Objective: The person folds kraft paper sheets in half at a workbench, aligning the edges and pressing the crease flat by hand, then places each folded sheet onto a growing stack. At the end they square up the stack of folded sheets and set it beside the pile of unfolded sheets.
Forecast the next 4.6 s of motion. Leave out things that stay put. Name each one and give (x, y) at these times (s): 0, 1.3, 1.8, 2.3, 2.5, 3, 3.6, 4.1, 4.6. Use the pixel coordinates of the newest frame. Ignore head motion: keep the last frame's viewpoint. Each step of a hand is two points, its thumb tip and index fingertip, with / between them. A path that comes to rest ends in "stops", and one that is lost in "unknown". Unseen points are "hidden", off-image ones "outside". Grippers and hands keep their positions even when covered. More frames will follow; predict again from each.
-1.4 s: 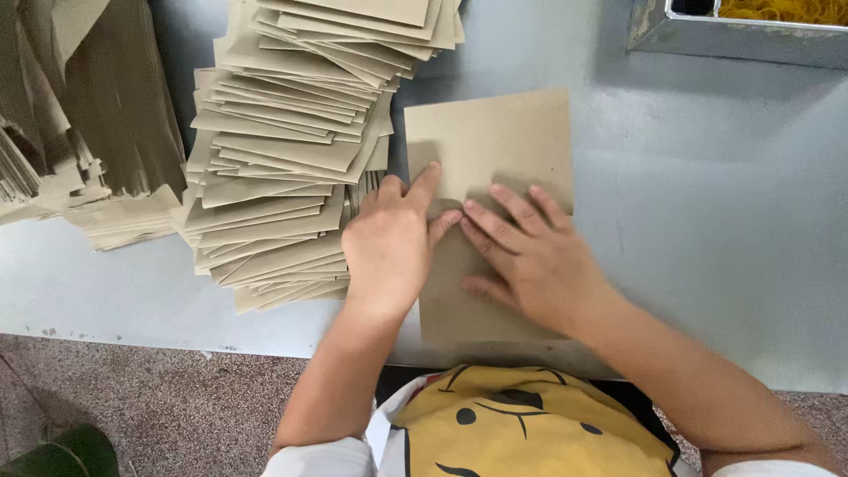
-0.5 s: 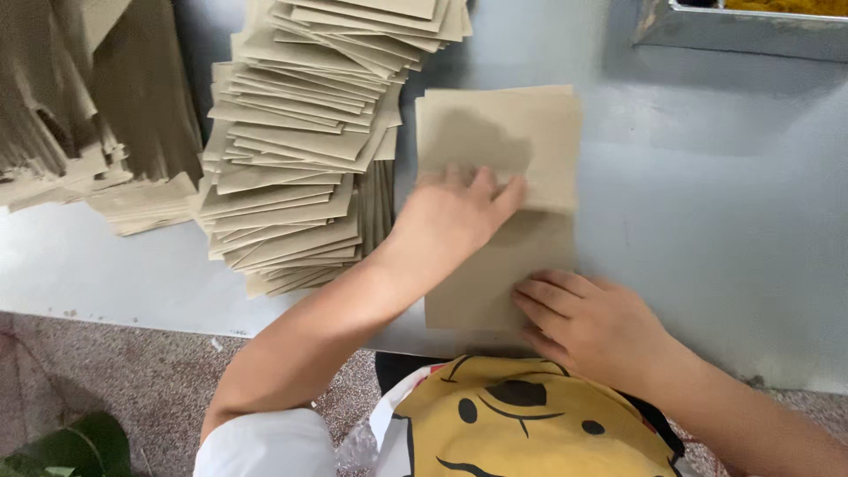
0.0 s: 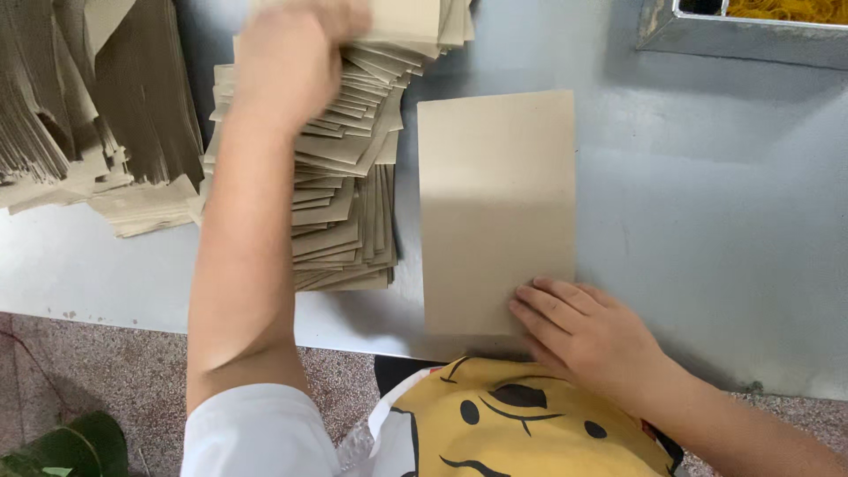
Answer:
kraft paper sheet: (498, 215) (497, 212) (495, 211) (501, 156) (497, 158) (498, 157) (497, 157) (500, 159) (520, 114)
right hand: (529, 341)/(515, 302) (531, 347)/(515, 300) (549, 360)/(524, 292) (561, 191)/(619, 119) (557, 191)/(609, 118) (503, 250)/(496, 214) (555, 292)/(562, 256) (536, 345)/(522, 306) (538, 351)/(524, 306)

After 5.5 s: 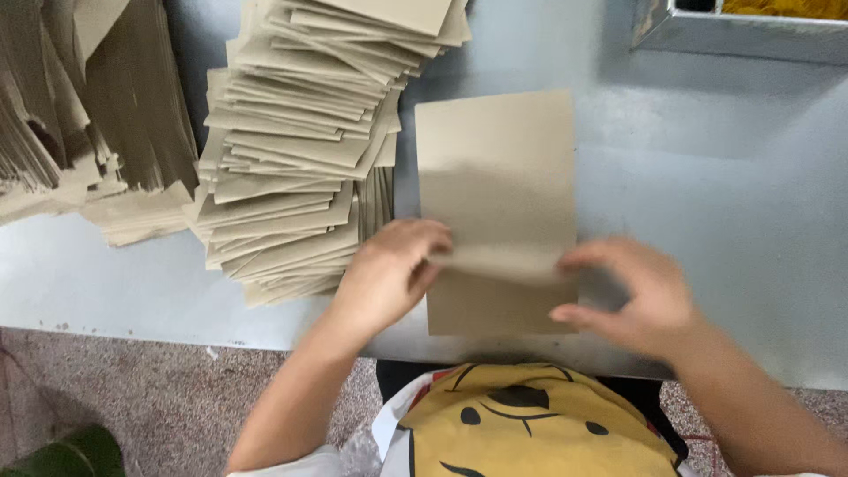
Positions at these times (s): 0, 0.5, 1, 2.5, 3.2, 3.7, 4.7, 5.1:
kraft paper sheet: (497, 199) (497, 151) (495, 156) (386, 13) (393, 18) stops
kraft paper sheet: (497, 309) (497, 309) (497, 309) (497, 309) (495, 214) (495, 214) (495, 156) (494, 157)
left hand: (446, 257)/(444, 243) (446, 165)/(434, 132) (469, 205)/(434, 152) (322, 24)/(345, 2) (464, 334)/(473, 312) (460, 339)/(467, 317) (443, 174)/(443, 151) (473, 206)/(442, 151)
right hand: (561, 304)/(571, 252) (558, 184)/(570, 154) (556, 190)/(560, 165) (531, 337)/(522, 318) (534, 349)/(519, 318) (538, 344)/(525, 309) (554, 189)/(587, 125) (553, 193)/(559, 158)

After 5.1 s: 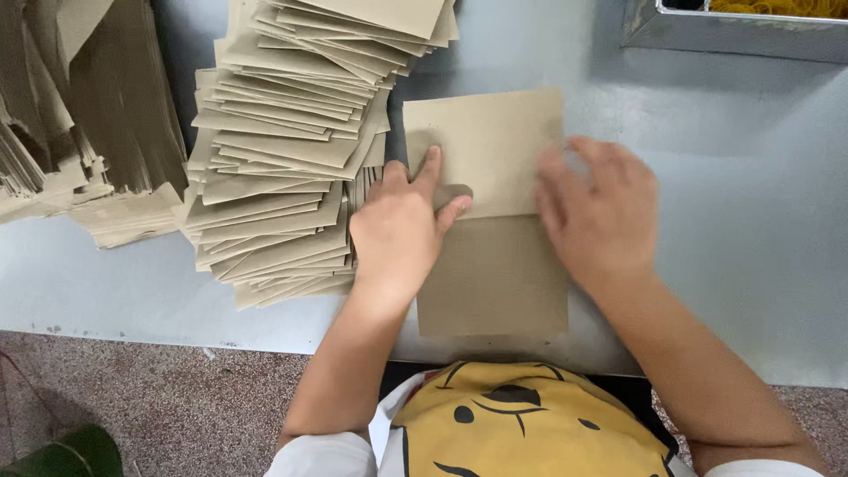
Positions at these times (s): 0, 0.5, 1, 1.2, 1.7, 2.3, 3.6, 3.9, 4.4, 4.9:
kraft paper sheet: (486, 156) (485, 158) (486, 155) (485, 142) (390, 30) (396, 22) stops
kraft paper sheet: (492, 276) (492, 276) (492, 276) (492, 276) (492, 276) (488, 208) (485, 157) stops
left hand: (466, 205)/(434, 150) (424, 228)/(396, 170) (468, 235)/(490, 184) (479, 208)/(502, 174) (327, 24)/(339, 9) (423, 275)/(444, 252) (435, 218)/(429, 168) (441, 217)/(445, 183) (488, 212)/(505, 182) (477, 218)/(500, 183)
right hand: (545, 192)/(550, 157) (553, 258)/(551, 214) (521, 345)/(523, 322) (525, 339)/(526, 320) (524, 339)/(522, 314) (536, 323)/(543, 278) (512, 270)/(507, 217) (560, 270)/(578, 226) (530, 344)/(514, 306) (520, 331)/(520, 320)

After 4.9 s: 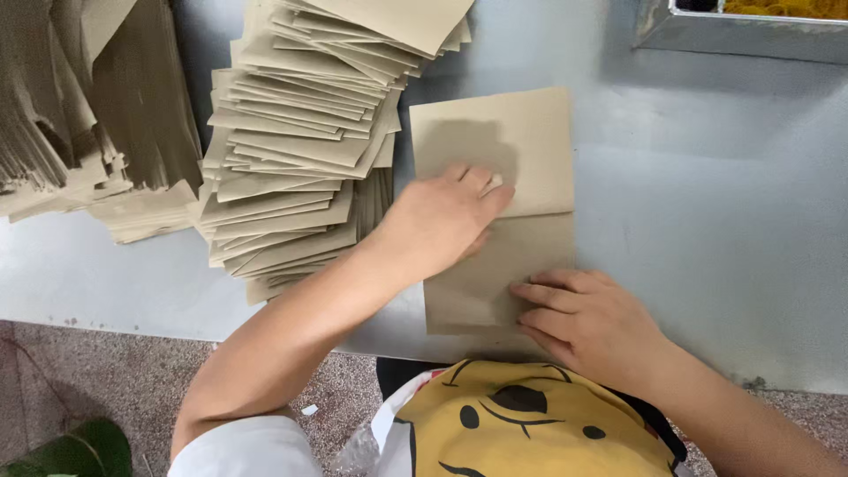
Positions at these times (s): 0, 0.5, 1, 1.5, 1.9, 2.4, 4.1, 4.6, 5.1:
kraft paper sheet: (493, 155) (532, 148) outside outside outside outside hidden hidden hidden
kraft paper sheet: (493, 276) (493, 276) (493, 276) (501, 166) (493, 157) (493, 155) (402, 12) stops
kraft paper sheet: hidden hidden hidden (494, 286) (494, 286) (494, 286) (494, 286) (495, 215) (504, 170)
left hand: (485, 218)/(509, 184) (462, 176)/(513, 138) (385, 134)/(402, 62) (451, 207)/(421, 181) (448, 176)/(439, 155) (461, 213)/(440, 166) (345, 32)/(376, 5) (445, 350)/(471, 267) (444, 204)/(415, 156)
right hand: (527, 333)/(526, 322) (535, 343)/(524, 322) (544, 328)/(525, 308) (560, 212)/(579, 163) (548, 183)/(581, 130) (483, 269)/(483, 217) (533, 338)/(522, 309) (546, 339)/(540, 322) (553, 230)/(577, 161)

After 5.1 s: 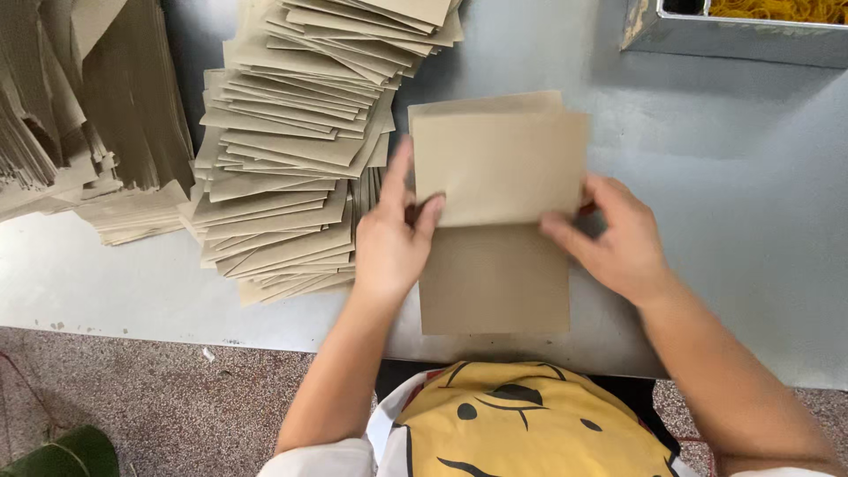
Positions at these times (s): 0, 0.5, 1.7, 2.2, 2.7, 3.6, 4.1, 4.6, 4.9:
kraft paper sheet: (498, 168) (488, 154) (488, 156) (490, 149) (394, 16) (409, 22) stops
kraft paper sheet: (494, 280) (494, 280) (494, 280) (494, 280) (494, 280) (491, 213) (489, 215) (502, 200) (496, 159)
left hand: (438, 204)/(409, 156) (439, 181)/(433, 162) (462, 223)/(486, 185) (468, 200)/(493, 165) (333, 41)/outside (464, 342)/(463, 308) (456, 294)/(448, 258) (440, 226)/(413, 186) (444, 176)/(421, 110)
right hand: (547, 230)/(570, 161) (544, 197)/(566, 145) (527, 344)/(516, 317) (529, 346)/(518, 311) (532, 340)/(511, 307) (533, 337)/(517, 312) (548, 281)/(552, 272) (549, 249)/(556, 212) (544, 195)/(580, 133)

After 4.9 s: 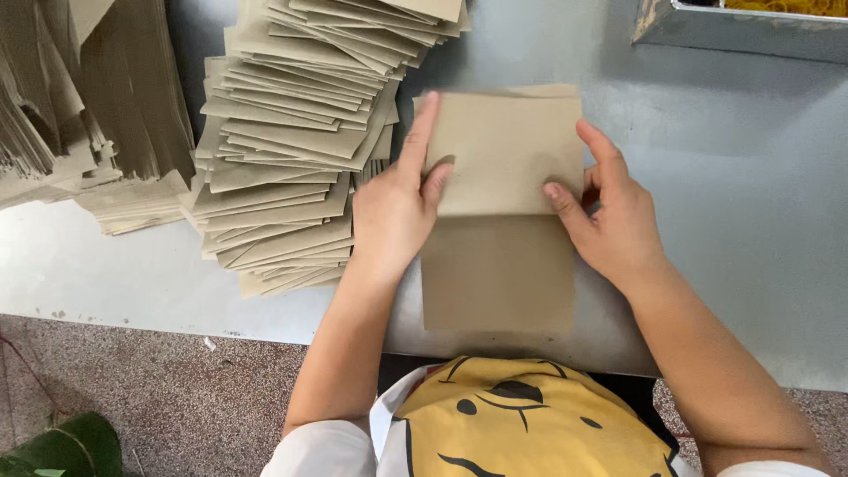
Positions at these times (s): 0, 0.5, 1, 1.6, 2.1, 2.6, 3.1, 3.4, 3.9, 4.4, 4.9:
kraft paper sheet: (501, 154) (495, 152) (494, 154) (494, 146) (462, 84) (421, 6) stops
kraft paper sheet: (498, 274) (498, 274) (498, 274) (498, 274) (498, 274) (498, 208) (498, 209) (497, 208) (510, 186) (493, 153) (494, 155)
left hand: (448, 170)/(426, 102) (452, 173)/(439, 143) (421, 230)/(412, 177) (457, 202)/(490, 164) unknown
right hand: (548, 191)/(587, 128) (548, 185)/(587, 126) (554, 261)/(571, 216) (536, 343)/(523, 302) (536, 336)/(520, 297) (538, 335)/(523, 298) (539, 333)/(523, 295) (541, 334)/(522, 293) (564, 267)/(560, 207) (555, 198)/(579, 133) (547, 268)/(563, 210)

